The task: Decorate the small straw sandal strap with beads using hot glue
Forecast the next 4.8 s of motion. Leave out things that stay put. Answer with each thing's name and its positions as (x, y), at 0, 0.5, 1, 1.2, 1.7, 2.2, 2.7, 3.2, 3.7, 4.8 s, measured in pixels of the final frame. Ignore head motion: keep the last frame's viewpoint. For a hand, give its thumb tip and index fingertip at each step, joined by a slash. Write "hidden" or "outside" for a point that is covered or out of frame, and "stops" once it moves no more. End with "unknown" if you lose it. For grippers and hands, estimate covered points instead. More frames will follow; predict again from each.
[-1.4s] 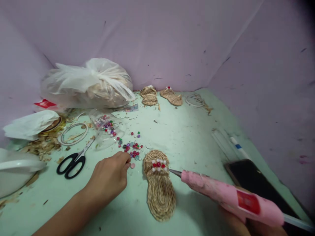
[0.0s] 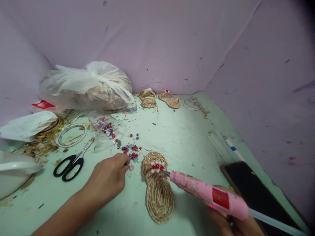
pink hot glue gun: hidden hidden (224, 181) (208, 152) (181, 129) stops
small white bead: hidden hidden hidden hidden hidden (154, 184) (160, 195) (168, 177) (162, 174) (162, 174)
left hand: (126, 164)/(127, 168) (125, 165)/(127, 169) (126, 164)/(127, 169) (125, 165)/(126, 170) (135, 166)/(133, 170) (159, 183)/(150, 194) (168, 195)/(156, 199) (151, 173)/(151, 164) (154, 177)/(149, 172) (155, 180)/(149, 174)

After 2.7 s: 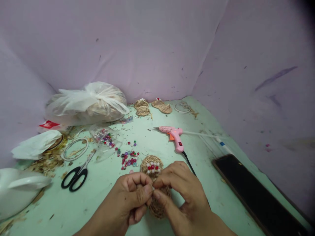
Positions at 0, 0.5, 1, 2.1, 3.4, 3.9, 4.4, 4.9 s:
straw sandal with red and white beads: (155, 185) (155, 186) (157, 187) (157, 187) (159, 188) (160, 189) (160, 189) (155, 170)
small white bead: (153, 189) (163, 175) (158, 173) (158, 174) (158, 173) (159, 173) (159, 171) hidden
left hand: (156, 185)/(150, 193) (147, 174)/(148, 167) (150, 177)/(146, 173) (151, 179)/(146, 175) (145, 169)/(146, 166) (149, 170)/(147, 171) (134, 169)/(133, 179) (149, 181)/(148, 175)
right hand: (160, 187)/(157, 193) (167, 177)/(165, 176) (161, 174)/(159, 175) (163, 175)/(159, 175) (161, 176)/(159, 159) (159, 173)/(157, 158) (174, 166)/(173, 167) (158, 173)/(157, 168)

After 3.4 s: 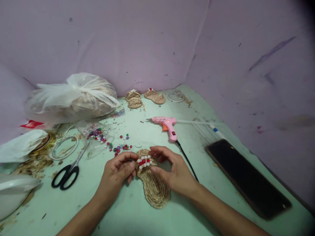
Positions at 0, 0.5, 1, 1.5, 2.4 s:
straw sandal with red and white beads: (152, 178) (153, 179) (153, 180) (148, 162) (143, 159)
left hand: (137, 162)/(138, 158) (140, 162)/(139, 164) (125, 162)/(124, 173) (142, 173)/(140, 167) (139, 171)/(142, 164)
right hand: (153, 167)/(151, 151) (150, 165)/(148, 150) (166, 156)/(166, 157) (151, 165)/(150, 159) (149, 172)/(145, 167)

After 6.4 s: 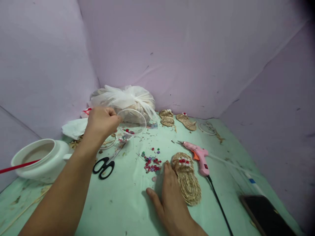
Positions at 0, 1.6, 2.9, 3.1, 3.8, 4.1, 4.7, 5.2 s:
clear plastic cup: (130, 125) (143, 132) (134, 126) (128, 122) (137, 124) (136, 128) (140, 137) (138, 133)
bunch of loose colored beads: (152, 164) (156, 155) (129, 136) (125, 133) (132, 134) (132, 138) (139, 145) (133, 143)
left hand: (119, 121)/(117, 125) (133, 125)/(129, 129) (126, 120)/(123, 124) (118, 115)/(114, 118) (126, 119)/(122, 121) (126, 121)/(123, 124) (136, 129)/(134, 133) (131, 126)/(130, 129)
right hand: (151, 189)/(164, 164) (158, 139)/(155, 148) (164, 132)/(161, 130) (152, 174)/(164, 156) (149, 157)/(150, 159) (148, 156)/(152, 157) (150, 120)/(149, 126) (161, 169)/(162, 172)

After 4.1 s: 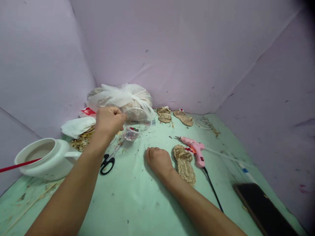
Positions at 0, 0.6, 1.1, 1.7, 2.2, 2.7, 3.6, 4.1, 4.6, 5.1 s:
clear plastic cup: (134, 125) (138, 133) (136, 129) (140, 133) (141, 134) (140, 133) (139, 132) stops
bunch of loose colored beads: (131, 134) (137, 141) (132, 139) (135, 142) (137, 142) (135, 141) (134, 141) (134, 142) (134, 142) (132, 140)
left hand: (124, 118)/(122, 121) (134, 125)/(133, 129) (129, 123)/(128, 126) (134, 125)/(133, 130) (136, 126)/(134, 130) (135, 125)/(134, 129) (134, 125)/(132, 129) (133, 125)/(131, 129) (134, 125)/(132, 129) (130, 125)/(130, 128)
right hand: (147, 151)/(151, 153) (147, 116)/(147, 122) (159, 163)/(161, 165) (166, 164)/(163, 162) (158, 132)/(154, 136) (163, 177)/(159, 183) (160, 173)/(154, 176) (154, 160)/(149, 161) (156, 143)/(154, 141) (152, 188)/(149, 187)

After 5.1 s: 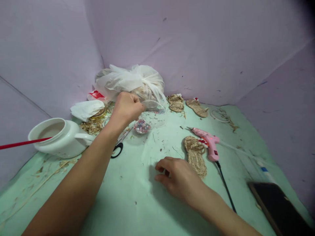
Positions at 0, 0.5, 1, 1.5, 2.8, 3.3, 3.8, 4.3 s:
straw sandal with red and white beads: (196, 157) (196, 157) (196, 157) (196, 157) (198, 156) (194, 165) (194, 164) (187, 171)
clear plastic cup: (148, 117) (153, 119) (186, 123) (284, 99) (233, 110) stops
bunch of loose colored beads: (142, 127) (149, 128) (185, 137) (259, 117) (229, 114) stops
left hand: (141, 109)/(141, 113) (149, 111)/(145, 114) (180, 113)/(171, 114) (261, 83)/(267, 83) (195, 153)/(190, 160) (199, 173)/(192, 173) (195, 174)/(191, 176) (186, 149)/(177, 155)
right hand: (161, 175)/(158, 174) (184, 113)/(173, 116) (218, 131)/(206, 137) unknown

